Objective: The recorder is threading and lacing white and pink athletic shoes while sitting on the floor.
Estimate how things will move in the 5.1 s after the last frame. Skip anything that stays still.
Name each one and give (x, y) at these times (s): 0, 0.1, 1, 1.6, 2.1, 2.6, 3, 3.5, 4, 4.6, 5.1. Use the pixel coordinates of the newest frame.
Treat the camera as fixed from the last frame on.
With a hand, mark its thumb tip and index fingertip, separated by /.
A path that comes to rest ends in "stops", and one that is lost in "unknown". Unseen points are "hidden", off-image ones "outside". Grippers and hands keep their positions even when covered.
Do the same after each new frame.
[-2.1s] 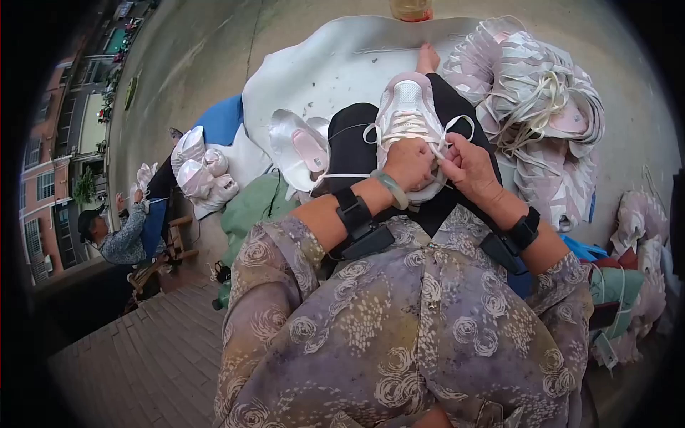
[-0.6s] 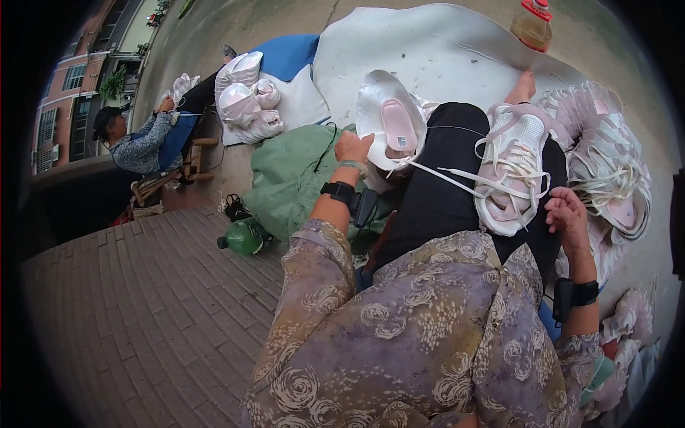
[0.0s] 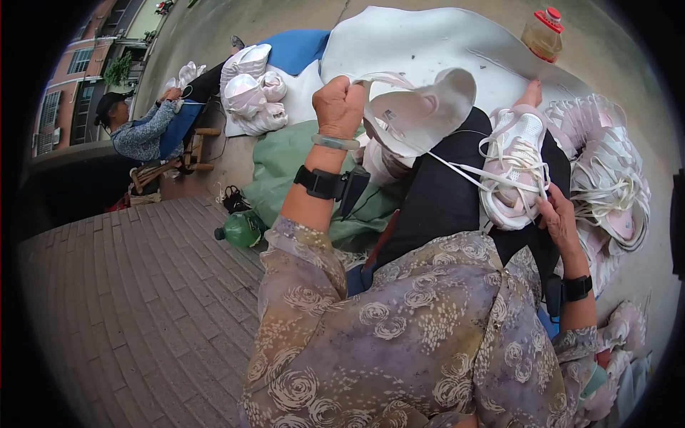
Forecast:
white and pink shoe upper: (420, 113) (420, 113) (492, 167) (518, 167) (519, 158) (516, 178) (501, 175) (496, 178) (496, 178) (526, 180) (521, 171)
white flat shoelace: hidden hidden hidden hidden hidden hidden hidden (612, 190) (619, 192) (625, 238) (576, 219)
left hand: (356, 87)/(348, 98) (357, 88)/(349, 101) (455, 223)/(453, 202) (535, 242)/(541, 227) (540, 211)/(538, 193) (507, 193)/(513, 165) (490, 188)/(500, 159) (486, 193)/(493, 158) (488, 194)/(494, 158) (519, 233)/(542, 220) (543, 210)/(534, 212)
right hand: (539, 199)/(539, 186) (539, 192)/(537, 181) (532, 186)/(530, 174) (547, 199)/(552, 180) (542, 215)/(551, 185) (526, 215)/(541, 187) (576, 199)/(578, 195) (601, 183)/(603, 191) (633, 189)/(630, 186) (585, 255)/(592, 247) (609, 241)/(609, 239)

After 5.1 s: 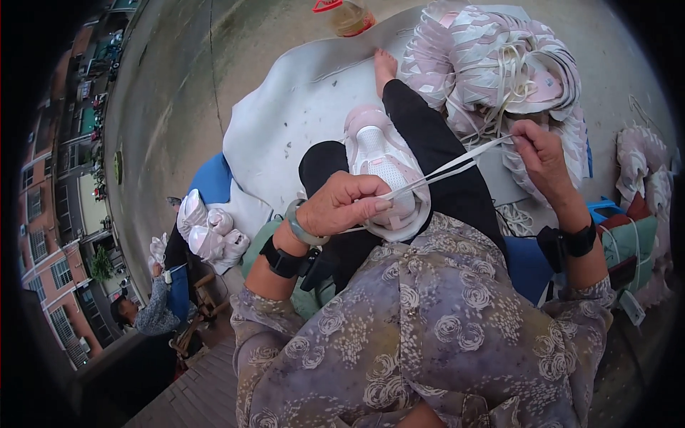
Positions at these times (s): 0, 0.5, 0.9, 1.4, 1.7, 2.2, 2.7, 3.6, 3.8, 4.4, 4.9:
white flat shoelace: (447, 169) (427, 195) (397, 190) (407, 196) (397, 183) (384, 160) stops
left hand: (387, 209)/(389, 212) (368, 225)/(369, 224) (378, 213)/(374, 212) (397, 208)/(390, 210) (393, 191)/(382, 191) (381, 168)/(370, 158) stops
right hand: (518, 139)/(517, 137) (483, 144)/(472, 122) (418, 179)/(420, 175) (418, 189)/(405, 176) (404, 185)/(396, 179) (398, 158)/(399, 155) stops

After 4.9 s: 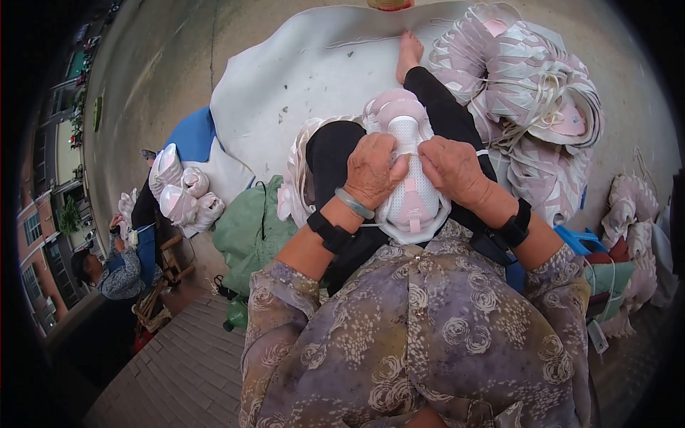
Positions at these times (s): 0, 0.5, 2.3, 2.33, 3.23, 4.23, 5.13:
left hand: (404, 158)/(393, 149) (405, 159)/(389, 149) (405, 161)/(389, 149) (405, 162)/(389, 150) (395, 168)/(391, 156) (382, 162)/(379, 148) (383, 165)/(384, 146)
right hand: (424, 159)/(428, 156) (424, 159)/(426, 155) (418, 155)/(421, 153) (420, 156)/(421, 152) (419, 160)/(421, 152) (408, 160)/(410, 146) (413, 149)/(419, 149)

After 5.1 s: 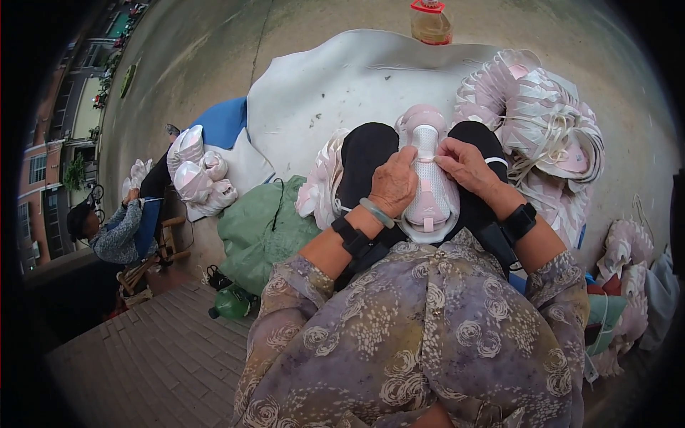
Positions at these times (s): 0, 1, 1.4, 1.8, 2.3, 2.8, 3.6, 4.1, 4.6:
left hand: (409, 169)/(413, 152) (415, 167)/(417, 158) (420, 163)/(415, 160) (396, 154)/(390, 157) (392, 162)/(397, 143) (352, 145)/(358, 142) (149, 137)/(150, 130) (110, 133)/(109, 127) (90, 136)/(93, 141)
right hand: (437, 160)/(441, 162) (431, 165)/(438, 168) (431, 165)/(439, 168) (458, 168)/(460, 161) (465, 171)/(468, 169) (485, 173)/(490, 173) unknown

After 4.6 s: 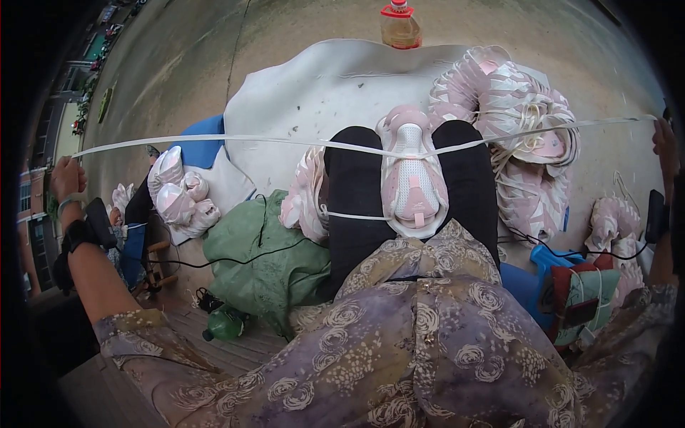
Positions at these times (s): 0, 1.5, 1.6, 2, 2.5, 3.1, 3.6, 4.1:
left hand: (73, 157)/(76, 163) (385, 156)/(382, 158) (385, 157)/(381, 159) (386, 158)/(382, 160) (388, 158)/(384, 159) (406, 176)/(396, 150) (393, 178)/(388, 172) (392, 176)/(386, 172)
right hand: (654, 122)/(653, 129) (428, 158)/(430, 156) (428, 159)/(429, 157) (427, 161)/(428, 155) (428, 163)/(434, 155) (443, 158)/(444, 152) (405, 180)/(405, 168) (405, 177)/(409, 168)

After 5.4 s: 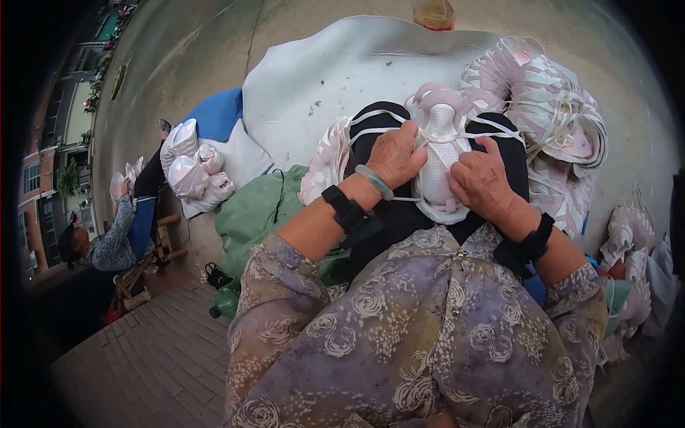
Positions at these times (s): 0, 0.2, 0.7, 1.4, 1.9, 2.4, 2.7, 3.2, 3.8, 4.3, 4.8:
left hand: (421, 149)/(414, 138) (422, 152)/(411, 137) (417, 112)/(409, 111) (429, 142)/(423, 133) (428, 137)/(434, 128) (422, 128)/(428, 114) (419, 110)/(422, 107) (415, 108)/(420, 105) (423, 116)/(425, 110) (418, 116)/(419, 108) (449, 145)/(427, 89)
right hand: (458, 178)/(466, 180) (542, 234)/(548, 239) (534, 200)/(538, 189) (467, 174)/(468, 159) (466, 162)/(467, 156) (465, 163)/(468, 164) (465, 164)/(471, 166) (527, 226)/(528, 222) (554, 278)/(551, 262) (530, 247)/(533, 236) (454, 167)/(457, 117)

